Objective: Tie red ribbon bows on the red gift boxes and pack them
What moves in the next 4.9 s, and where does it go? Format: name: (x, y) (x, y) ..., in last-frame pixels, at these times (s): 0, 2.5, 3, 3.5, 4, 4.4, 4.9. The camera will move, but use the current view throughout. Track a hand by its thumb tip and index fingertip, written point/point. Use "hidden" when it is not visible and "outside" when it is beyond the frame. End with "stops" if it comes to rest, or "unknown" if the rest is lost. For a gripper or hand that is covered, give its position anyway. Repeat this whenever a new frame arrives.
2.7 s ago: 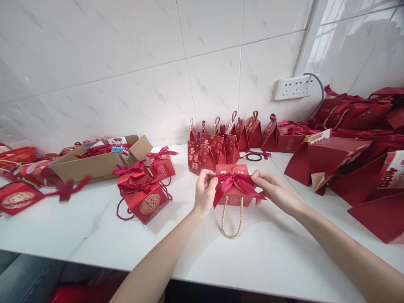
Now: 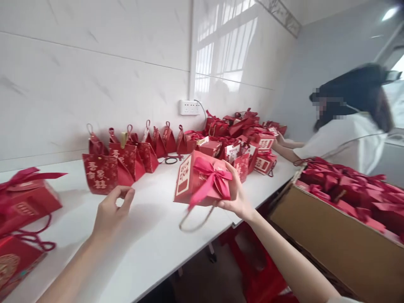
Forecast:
red gift box with gold rope handle and ribbon bow: (203, 179) outside outside hidden hidden hidden hidden
red gift box with red cord handle and red ribbon: (24, 203) (24, 203) (24, 203) (24, 203) (24, 203) outside (154, 189)
right hand: (215, 204)/(222, 161) outside outside outside (193, 214)/(185, 205) (137, 209)/(134, 210) (158, 179)/(156, 186)

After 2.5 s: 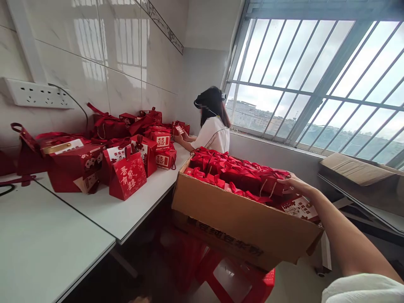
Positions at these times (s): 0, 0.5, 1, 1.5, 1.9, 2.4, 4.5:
red gift box with gold rope handle and ribbon bow: (276, 184) (270, 190) hidden hidden hidden hidden hidden
right hand: (279, 177)/(280, 175) (266, 182)/(267, 183) (235, 162)/(238, 160) outside outside outside outside

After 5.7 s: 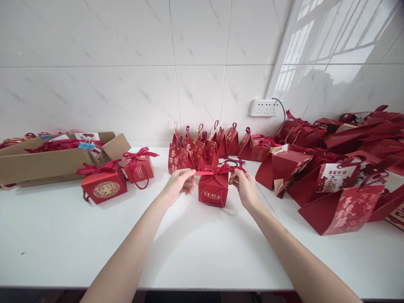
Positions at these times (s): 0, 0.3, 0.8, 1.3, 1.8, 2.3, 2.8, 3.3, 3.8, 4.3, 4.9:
red gift box with red cord handle and red ribbon: (213, 188) (215, 189) (215, 189) (216, 189) (216, 190) (216, 189) (218, 190) (221, 191) stops
left hand: (197, 171)/(193, 179) (189, 166)/(188, 176) (204, 176)/(197, 188) (207, 181)/(200, 191) (208, 182)/(201, 192) (209, 182)/(200, 192) (208, 183)/(200, 193) (208, 188)/(199, 196) (209, 191)/(199, 198) (208, 190)/(198, 198) (201, 188)/(189, 195)
right hand: (234, 170)/(234, 180) (237, 168)/(238, 178) (235, 167)/(239, 177) (235, 165)/(239, 176) (235, 165)/(239, 176) (235, 165)/(238, 176) (235, 165)/(239, 176) (235, 165)/(239, 176) (235, 166)/(238, 174) (236, 166)/(239, 175) (237, 166)/(242, 173)

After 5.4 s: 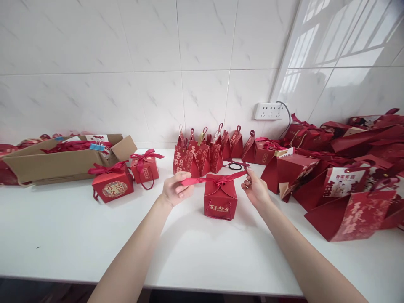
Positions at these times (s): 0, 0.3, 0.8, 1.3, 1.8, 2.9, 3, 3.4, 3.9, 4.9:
red gift box with red cord handle and red ribbon: (220, 199) (215, 197) (213, 196) (213, 197) (213, 197) (213, 198) (213, 199) (208, 204) (212, 204) (214, 207)
left hand: (188, 177)/(177, 184) (179, 173)/(169, 182) (170, 168)/(162, 180) (159, 164)/(154, 177) (152, 164)/(148, 174) (207, 183)/(207, 184) (208, 184)/(207, 186) (207, 183)/(204, 188) (204, 180)/(200, 185) (203, 182)/(199, 187)
right hand: (246, 168)/(250, 175) (247, 167)/(250, 174) (250, 168)/(252, 174) (251, 168)/(254, 174) (255, 168)/(258, 175) (224, 179)/(221, 178) (225, 178)/(224, 182) (220, 187)/(227, 194) (232, 185)/(244, 192) (238, 200)/(253, 204)

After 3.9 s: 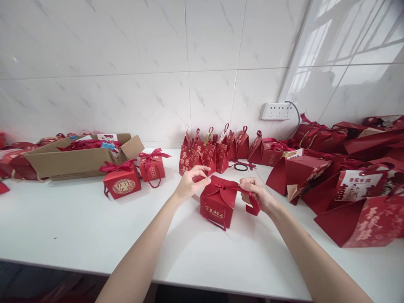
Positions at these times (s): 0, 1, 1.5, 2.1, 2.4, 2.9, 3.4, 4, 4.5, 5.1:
red gift box with red cord handle and red ribbon: (218, 203) (220, 206) (221, 209) (219, 211) (219, 214) (221, 218) (226, 223) (227, 224) (240, 255) (235, 279)
left hand: (211, 179)/(207, 184) (209, 181)/(205, 186) (209, 192)/(200, 195) (210, 183)/(200, 191) (209, 191)/(197, 195) (212, 188)/(200, 191) (213, 204)/(202, 208) (210, 209)/(199, 212) (219, 240)/(201, 244) (228, 261)/(212, 267)
right hand: (238, 185)/(251, 192) (244, 200)/(260, 205) (243, 190)/(250, 201) (243, 193)/(255, 206) (242, 202)/(257, 212) (238, 219)/(246, 240) (256, 221)/(260, 236) (255, 224)/(267, 240) (239, 217)/(238, 226) (235, 231)/(234, 224)

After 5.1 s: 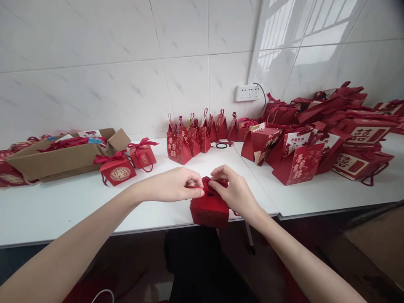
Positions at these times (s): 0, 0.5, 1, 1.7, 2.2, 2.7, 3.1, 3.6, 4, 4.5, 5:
left hand: (204, 194)/(195, 200) (197, 181)/(201, 187) (204, 179)/(200, 180) (207, 189)/(205, 196) (208, 186)/(211, 195) (206, 186)/(210, 196) (205, 185)/(207, 196) (203, 185)/(207, 197) (197, 188)/(199, 192) (196, 196)/(199, 196) (190, 204)/(194, 206)
right hand: (211, 182)/(210, 178) (205, 192)/(197, 191) (205, 188)/(200, 190) (209, 186)/(206, 189) (210, 185)/(206, 189) (212, 184)/(211, 186) (213, 194)/(212, 195) (212, 189)/(211, 193) (225, 191)/(218, 196) (229, 199)/(218, 200) (236, 205)/(221, 203)

